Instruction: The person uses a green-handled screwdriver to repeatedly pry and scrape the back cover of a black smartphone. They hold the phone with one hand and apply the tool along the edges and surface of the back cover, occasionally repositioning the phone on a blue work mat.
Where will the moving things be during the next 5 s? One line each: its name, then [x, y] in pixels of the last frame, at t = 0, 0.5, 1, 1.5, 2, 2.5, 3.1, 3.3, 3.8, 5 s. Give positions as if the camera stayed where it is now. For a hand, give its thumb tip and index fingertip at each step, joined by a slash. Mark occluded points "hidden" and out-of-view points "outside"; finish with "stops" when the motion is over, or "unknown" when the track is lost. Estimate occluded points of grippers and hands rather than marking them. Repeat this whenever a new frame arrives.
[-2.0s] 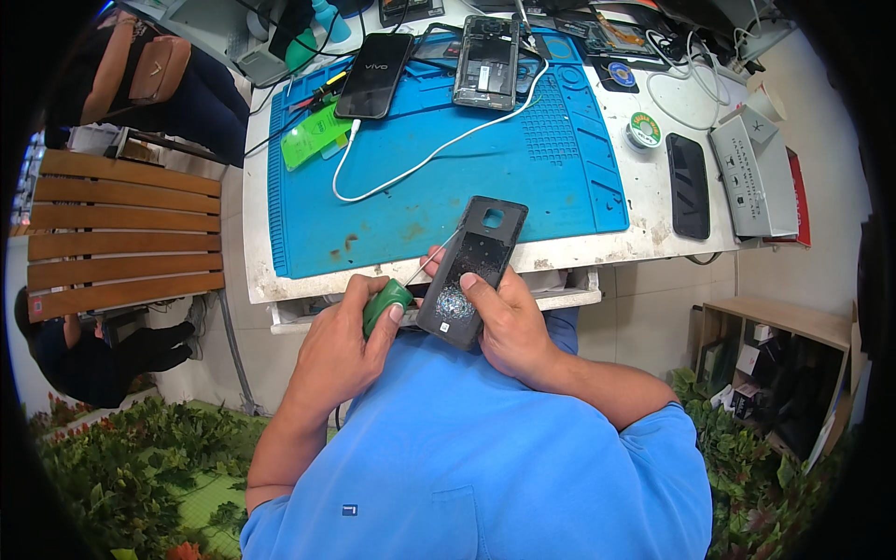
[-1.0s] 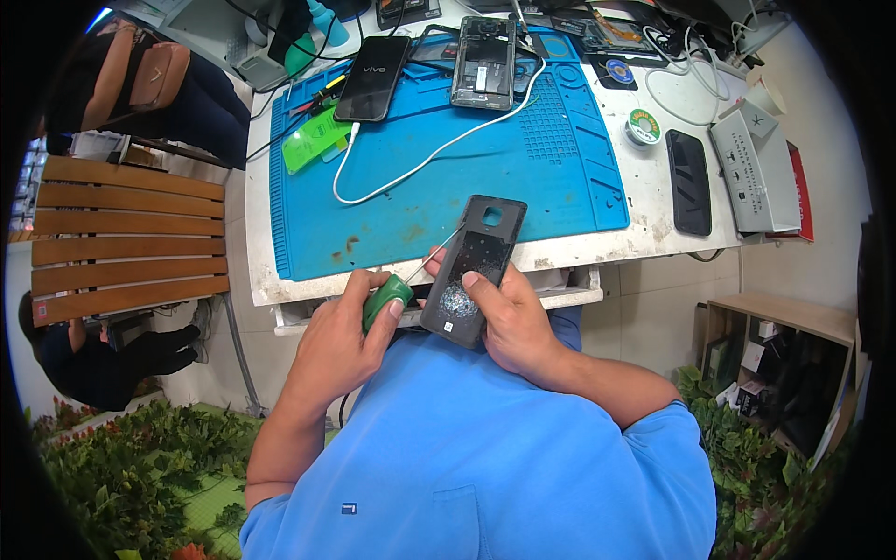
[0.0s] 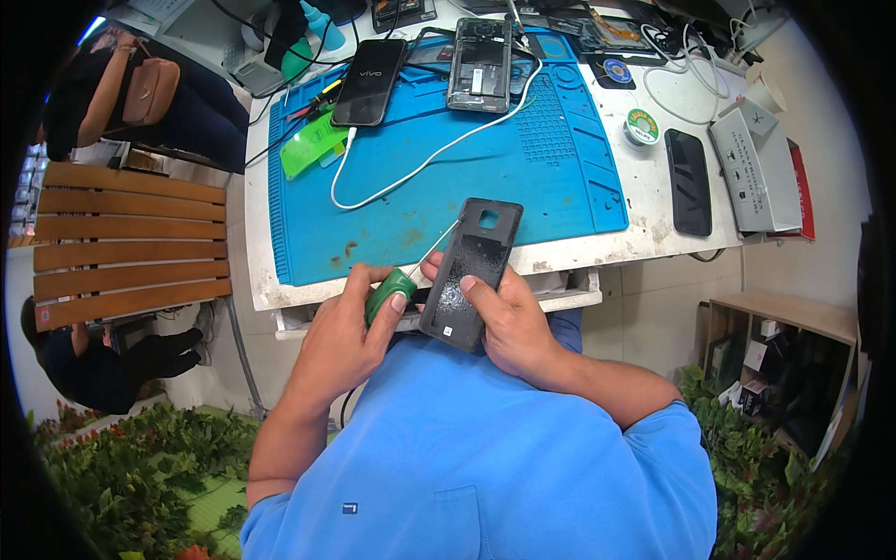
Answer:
green-handled screwdriver: [399, 286] [402, 285] [402, 289] [402, 289] [400, 285] [397, 286] [389, 288] [387, 291] [387, 299] [369, 286]
black smartphone back cover: [470, 273] [471, 275] [470, 273] [470, 273] [470, 272] [469, 269] [476, 258] [478, 255] [487, 255] [509, 236]
left hand: [401, 297]/[386, 277] [404, 296]/[390, 277] [405, 300]/[392, 282] [402, 301]/[388, 281] [402, 298]/[387, 280] [400, 298]/[387, 280] [373, 288]/[385, 282] [370, 293]/[383, 287] [372, 304]/[384, 292] [357, 294]/[367, 277]
right hand: [460, 275]/[438, 253] [463, 273]/[437, 256] [463, 271]/[438, 257] [461, 272]/[439, 256] [461, 270]/[440, 253] [461, 269]/[442, 249] [474, 260]/[452, 242] [475, 262]/[455, 242] [487, 267]/[465, 242] [504, 260]/[498, 223]

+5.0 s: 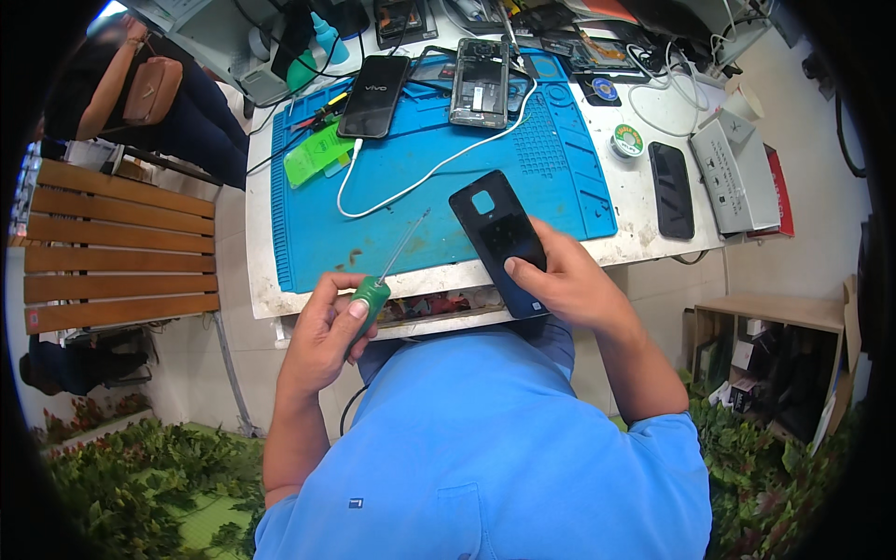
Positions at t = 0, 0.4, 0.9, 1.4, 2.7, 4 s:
green-handled screwdriver: [372, 293] [380, 296] [393, 371] [334, 327] [373, 316] [376, 306]
black smartphone back cover: [505, 244] [484, 225] [488, 226] [488, 226] [483, 228] [450, 301]
left hand: [362, 300]/[369, 284] [373, 310]/[376, 289] [375, 386]/[393, 353] [317, 342]/[324, 313] [368, 326]/[373, 303] [375, 320]/[364, 297]
right hand: [503, 266]/[496, 231] [496, 233]/[493, 168] [504, 385]/[521, 374] [590, 228]/[593, 212] [516, 272]/[520, 197] [454, 283]/[432, 302]

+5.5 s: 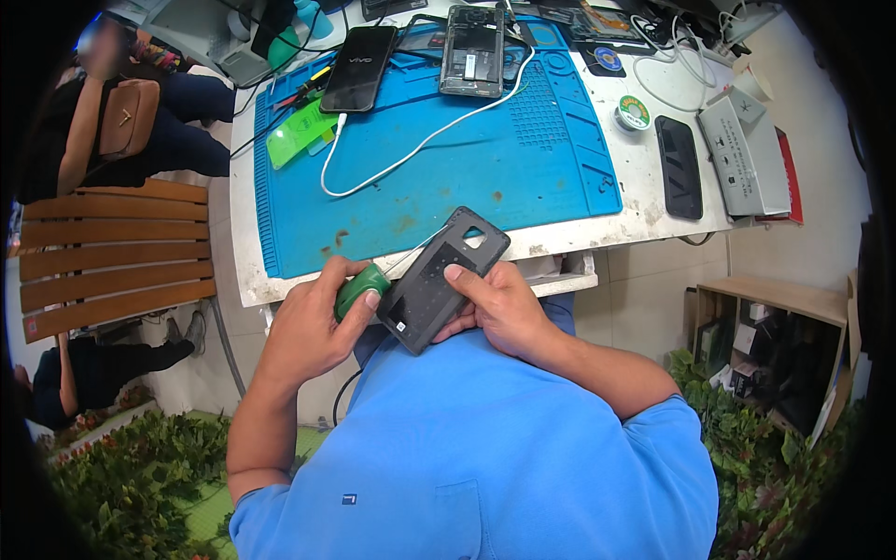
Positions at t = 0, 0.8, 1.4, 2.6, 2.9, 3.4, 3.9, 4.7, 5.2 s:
green-handled screwdriver: [372, 281] [376, 276] [377, 269] [374, 263] [378, 255] [381, 259] [386, 254] [351, 238] [371, 273]
black smartphone back cover: [442, 280] [441, 280] [440, 280] [441, 280] [443, 278] [442, 277] [442, 277] [474, 247] [501, 212]
left hand: [376, 295]/[363, 272] [382, 292]/[366, 272] [381, 284]/[366, 264] [379, 275]/[364, 255] [384, 269]/[369, 251] [386, 273]/[370, 252] [391, 267]/[376, 245] [357, 251]/[344, 233] [371, 296]/[360, 263]
right hand: [446, 265]/[423, 277] [447, 264]/[422, 276] [448, 264]/[424, 277] [450, 262]/[425, 272] [451, 262]/[426, 271] [452, 260]/[426, 270] [453, 260]/[426, 264] [466, 247]/[468, 213] [479, 240]/[486, 192]

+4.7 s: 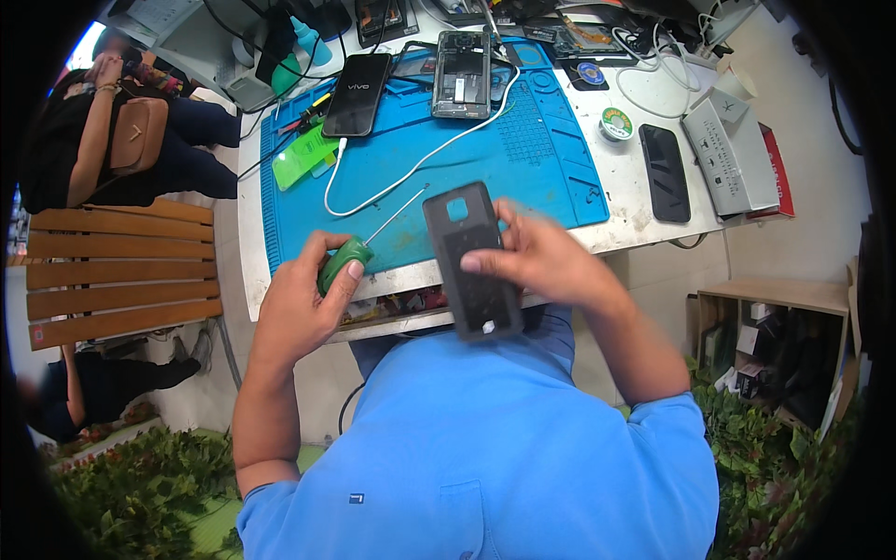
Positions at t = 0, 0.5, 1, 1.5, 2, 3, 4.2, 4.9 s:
green-handled screwdriver: [354, 253] [374, 287] [352, 322] [356, 294] [351, 288] [370, 287] [370, 283] [368, 276]
black smartphone back cover: [472, 262] [495, 226] [492, 227] [492, 227] [492, 227] [494, 233] [491, 235] [487, 238]
left hand: [361, 266]/[348, 249] [374, 307]/[364, 278] [338, 343]/[352, 311] [347, 310]/[350, 285] [344, 300]/[345, 282] [375, 300]/[361, 282] [374, 296]/[359, 278] [373, 291]/[359, 267]
right hand: [462, 260]/[465, 229] [474, 253]/[478, 208] [541, 316]/[550, 310] [597, 202]/[590, 179] [582, 209]/[594, 198] [489, 258]/[502, 197] [487, 262]/[500, 201] [481, 260]/[503, 213]

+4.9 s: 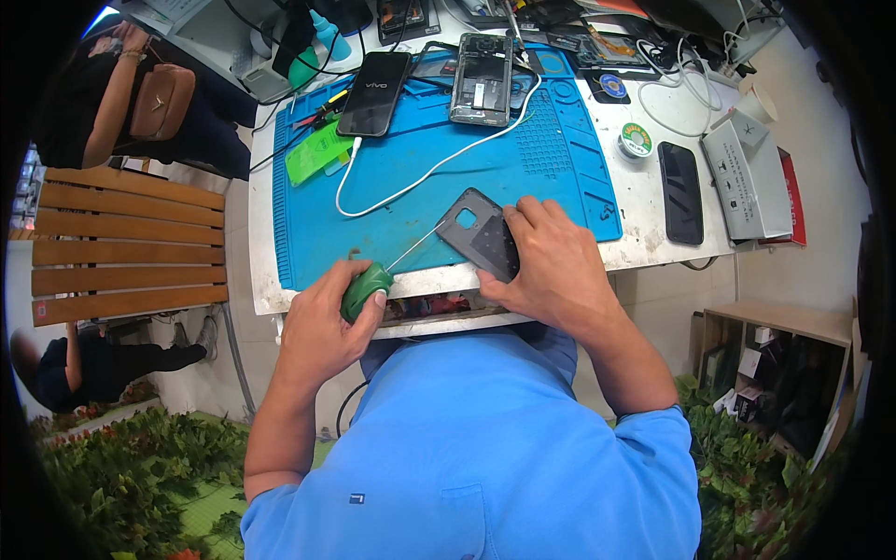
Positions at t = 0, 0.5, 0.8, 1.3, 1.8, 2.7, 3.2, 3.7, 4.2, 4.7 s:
green-handled screwdriver: [375, 279] [367, 282] [367, 280] [374, 269] [376, 272] [377, 257] [377, 264] [389, 252] [394, 250] [383, 247]
left hand: [380, 294]/[366, 269] [370, 296]/[360, 271] [371, 294]/[360, 268] [378, 283]/[367, 259] [379, 286]/[368, 261] [381, 274]/[367, 250] [381, 277]/[369, 255] [392, 264]/[380, 243] [396, 263]/[383, 239] [389, 263]/[375, 238]

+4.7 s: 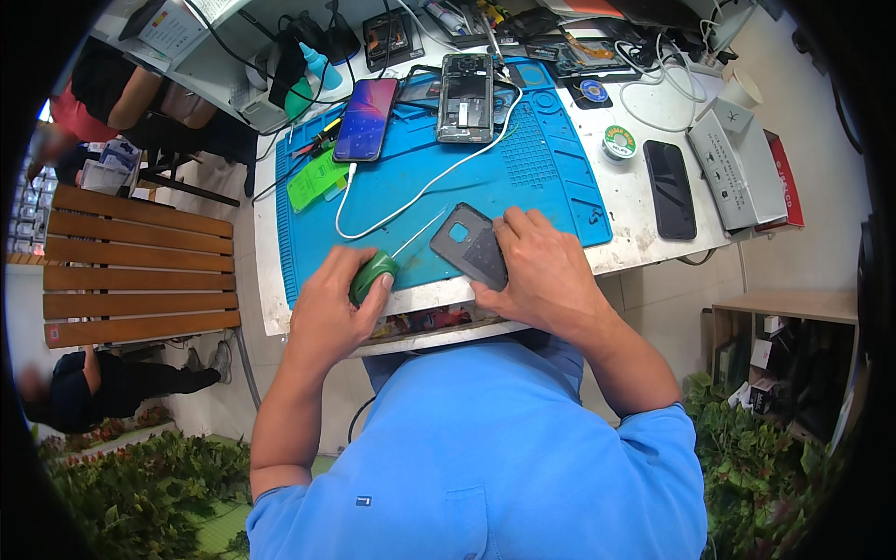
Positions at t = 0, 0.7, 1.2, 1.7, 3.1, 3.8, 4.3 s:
green-handled screwdriver: [382, 266] [380, 281] [379, 283] [368, 286] [364, 295] [373, 274] [372, 272]
left hand: [388, 280]/[375, 258] [384, 293]/[371, 272] [383, 298]/[370, 272] [370, 303]/[366, 274] [368, 311]/[358, 285] [376, 288]/[367, 265] [378, 285]/[369, 262]
right hand: [484, 280]/[506, 244] [485, 279]/[507, 245] [488, 286]/[504, 233] [495, 277]/[488, 212] [471, 296]/[489, 238] [480, 295]/[494, 245] [484, 294]/[495, 246]

